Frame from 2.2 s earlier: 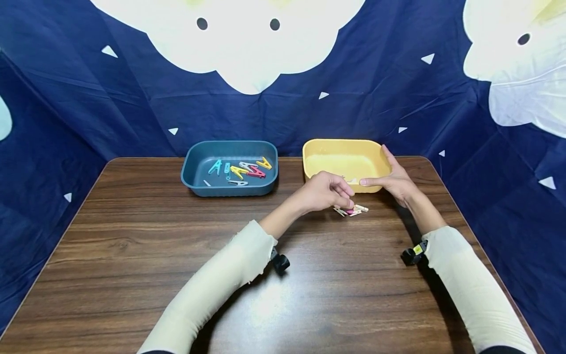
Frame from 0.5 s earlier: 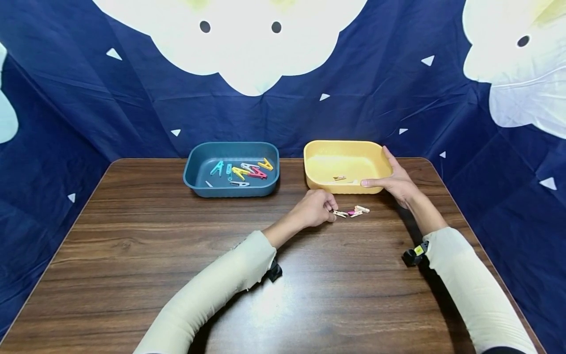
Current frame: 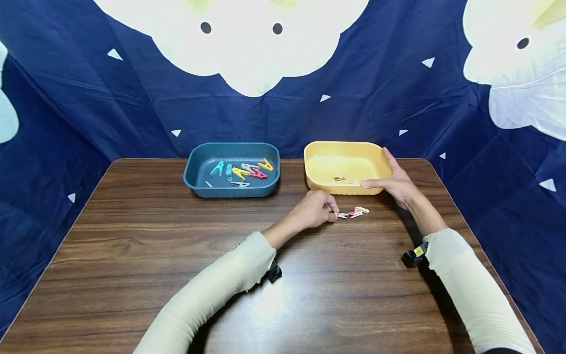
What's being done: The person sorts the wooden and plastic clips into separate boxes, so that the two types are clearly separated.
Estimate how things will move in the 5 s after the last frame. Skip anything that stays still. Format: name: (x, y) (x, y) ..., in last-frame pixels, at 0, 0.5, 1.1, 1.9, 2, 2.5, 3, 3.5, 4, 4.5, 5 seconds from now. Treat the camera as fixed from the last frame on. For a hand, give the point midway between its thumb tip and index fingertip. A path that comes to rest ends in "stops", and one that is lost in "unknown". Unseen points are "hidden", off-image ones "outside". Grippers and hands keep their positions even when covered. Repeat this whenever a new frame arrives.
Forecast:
wooden clip with white decoration: (342, 215) (347, 212) (353, 198) (356, 176) (358, 173) (358, 158) (358, 151) (350, 175) stops
left hand: (330, 218) (334, 216) (342, 203) (345, 180) (346, 177) (348, 162) (350, 156) (352, 158) (359, 166) (366, 179) (364, 207)

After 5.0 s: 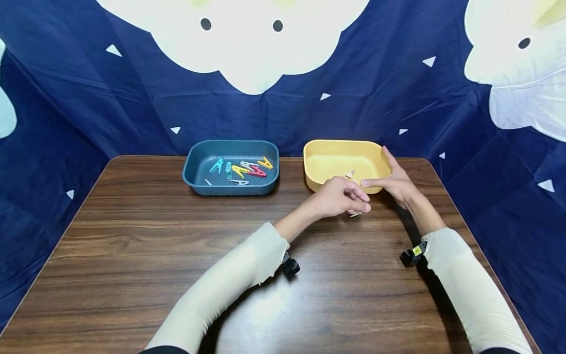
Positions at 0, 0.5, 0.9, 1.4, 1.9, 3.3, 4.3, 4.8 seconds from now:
wooden clip with pink decoration: (356, 214) (356, 214) (356, 214) (356, 214) (354, 213) (358, 192) (355, 157) (356, 152)
left hand: (363, 206) (349, 216) (346, 217) (347, 220) (345, 219) (348, 195) (344, 159) (347, 155)

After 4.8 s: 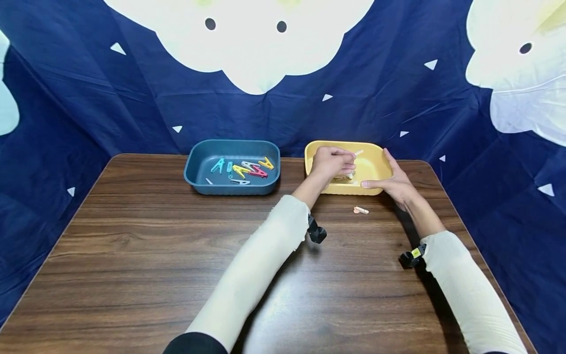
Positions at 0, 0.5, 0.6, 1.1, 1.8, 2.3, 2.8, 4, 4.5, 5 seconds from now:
wooden clip with pink decoration: (357, 153) hidden hidden hidden hidden hidden (348, 167) stops
left hand: (348, 156) (351, 157) (353, 158) (358, 164) (361, 171) (367, 184) (362, 203) (353, 213) stops

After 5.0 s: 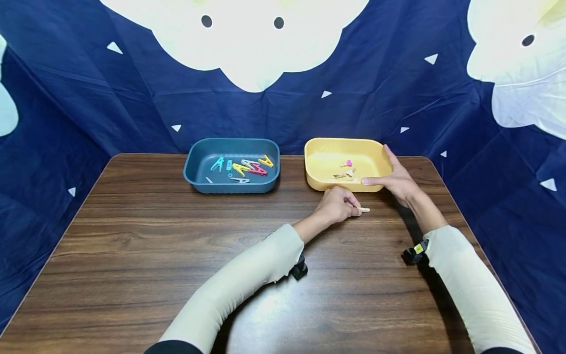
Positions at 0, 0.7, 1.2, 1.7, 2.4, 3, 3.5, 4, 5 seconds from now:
wooden clip with pale orange decoration: (363, 209) (364, 210) (366, 205) (369, 189) (357, 159) (357, 170) (358, 178) stops
left hand: (354, 212) (355, 212) (357, 206) (357, 190) (346, 161) (343, 152) (346, 159) (341, 161) (309, 146)
right hand: (369, 162) (369, 162) (369, 162) (369, 161) (369, 161) (370, 161) (368, 161) (370, 161) (384, 143)

